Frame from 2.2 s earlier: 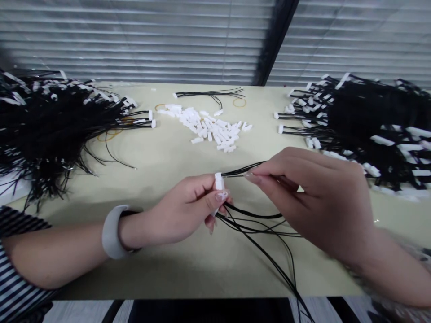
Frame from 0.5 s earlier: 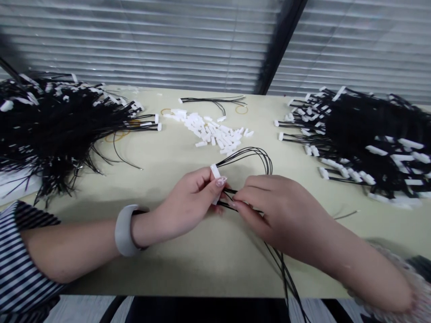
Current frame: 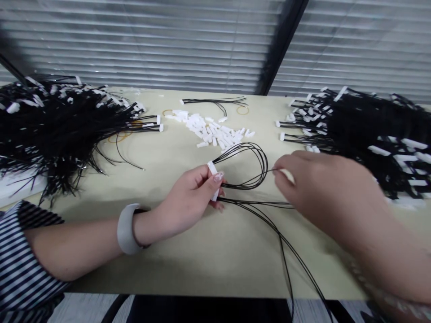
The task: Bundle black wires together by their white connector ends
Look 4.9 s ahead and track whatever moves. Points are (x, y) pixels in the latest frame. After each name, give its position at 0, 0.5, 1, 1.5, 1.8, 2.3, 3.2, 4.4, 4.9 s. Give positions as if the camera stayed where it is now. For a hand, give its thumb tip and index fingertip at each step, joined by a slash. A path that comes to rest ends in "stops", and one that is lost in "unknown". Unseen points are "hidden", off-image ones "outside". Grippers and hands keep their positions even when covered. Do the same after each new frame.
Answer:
black wire harness with white connectors: (240, 187) (245, 195) (246, 203) (245, 204) (244, 204) (246, 212) (234, 179) (239, 183) (248, 193)
left hand: (226, 174)/(223, 187) (229, 179)/(227, 191) (232, 187)/(229, 200) (233, 189)/(229, 202) (232, 192)/(230, 204) (232, 198)/(225, 214) (213, 164)/(217, 177) (216, 173)/(219, 184) (221, 179)/(223, 189)

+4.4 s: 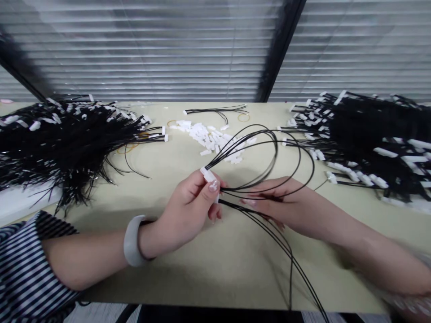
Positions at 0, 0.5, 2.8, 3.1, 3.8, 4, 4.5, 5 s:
black wire harness with white connectors: (242, 189) (252, 199) (258, 212) (249, 189) (252, 196) (253, 201) (255, 211) (257, 216)
left hand: (219, 180)/(222, 190) (224, 186)/(227, 195) (230, 194)/(230, 202) (222, 176)/(225, 187) (226, 176)/(231, 191) (229, 180)/(231, 195) (234, 185)/(234, 202) (234, 189)/(234, 207)
right hand: (248, 202)/(245, 214) (248, 217)/(242, 226) (251, 222)/(249, 231) (293, 167)/(299, 175) (306, 181)/(287, 168) (280, 182)/(272, 183) (274, 186)/(263, 190) (274, 184)/(264, 193)

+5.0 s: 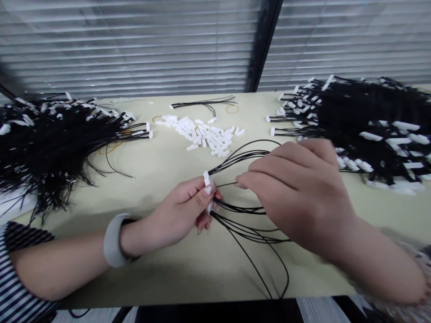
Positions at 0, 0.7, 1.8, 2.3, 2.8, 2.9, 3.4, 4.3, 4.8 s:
black wire harness with white connectors: (239, 210) (240, 223) (229, 190) (227, 181) (226, 185) (229, 188) (236, 204) (234, 206) (239, 206)
left hand: (216, 184)/(218, 202) (222, 195)/(214, 215) (206, 176)/(212, 188) (202, 173)/(208, 185) (201, 171)/(210, 185) (203, 172)/(211, 187) (210, 183)/(218, 199) (213, 190)/(218, 204) (219, 186)/(221, 204)
right hand: (255, 176)/(246, 186) (239, 192)/(242, 201) (243, 199)/(261, 211) (282, 167)/(287, 167) (314, 144)/(297, 112) (282, 164)/(272, 151) (246, 179)/(243, 189) (239, 184)/(241, 196) (241, 182)/(240, 195)

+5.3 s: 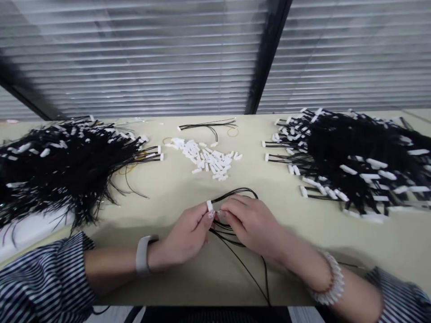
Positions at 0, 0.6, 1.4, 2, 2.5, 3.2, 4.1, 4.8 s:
black wire harness with white connectors: (226, 227) (229, 216) (220, 240) (212, 230) (210, 225) (212, 231) (207, 216) (211, 221)
left hand: (213, 210)/(209, 225) (218, 222)/(218, 237) (211, 221)/(207, 233) (199, 210)/(201, 225) (191, 208)/(198, 217) (190, 211)/(197, 219) (180, 205)/(188, 216) (189, 204)/(190, 215)
right hand: (225, 210)/(225, 218) (229, 227)/(224, 232) (217, 222)/(217, 224) (226, 217)/(211, 211) (234, 205)/(224, 202) (238, 211)/(232, 205) (219, 241)/(230, 246) (252, 206)/(245, 187)

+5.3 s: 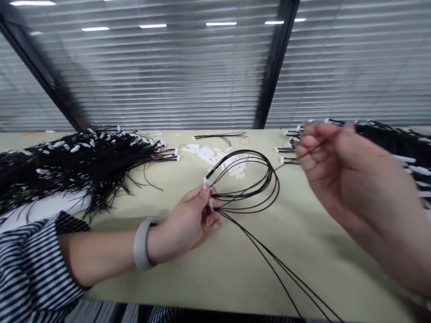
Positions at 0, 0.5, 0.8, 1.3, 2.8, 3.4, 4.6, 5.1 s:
black wire harness with white connectors: (237, 195) (239, 209) (240, 218) (242, 223) (246, 231) stops
left hand: (209, 185)/(215, 196) (218, 191)/(222, 206) (221, 195)/(226, 211) (227, 202)/(227, 218) (233, 208)/(228, 226) (233, 210)/(229, 229) (228, 198)/(231, 217) (229, 201)/(230, 222)
right hand: (334, 130)/(321, 127) (263, 206)/(242, 198) (260, 201)/(245, 168) (258, 204)/(239, 200) (247, 211)/(249, 220) (247, 210)/(248, 220) (258, 211)/(260, 221) (256, 216)/(256, 222)

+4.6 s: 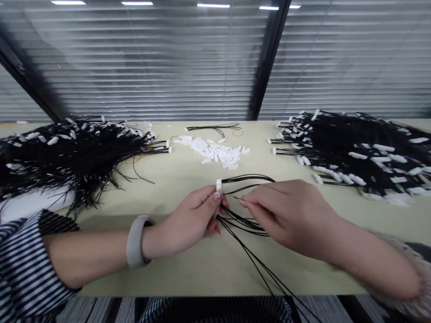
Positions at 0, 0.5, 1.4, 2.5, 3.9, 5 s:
black wire harness with white connectors: (240, 221) (240, 223) (239, 226) (230, 184) (231, 180) (233, 188)
left hand: (222, 189)/(225, 208) (223, 192)/(224, 212) (224, 191)/(224, 212) (203, 177)/(209, 185) (202, 176)/(207, 184) (210, 177)/(213, 190)
right hand: (252, 201)/(253, 210) (250, 206)/(249, 211) (247, 205)/(254, 211) (387, 131)/(334, 175) (250, 197)/(248, 188) (398, 98)/(395, 109)

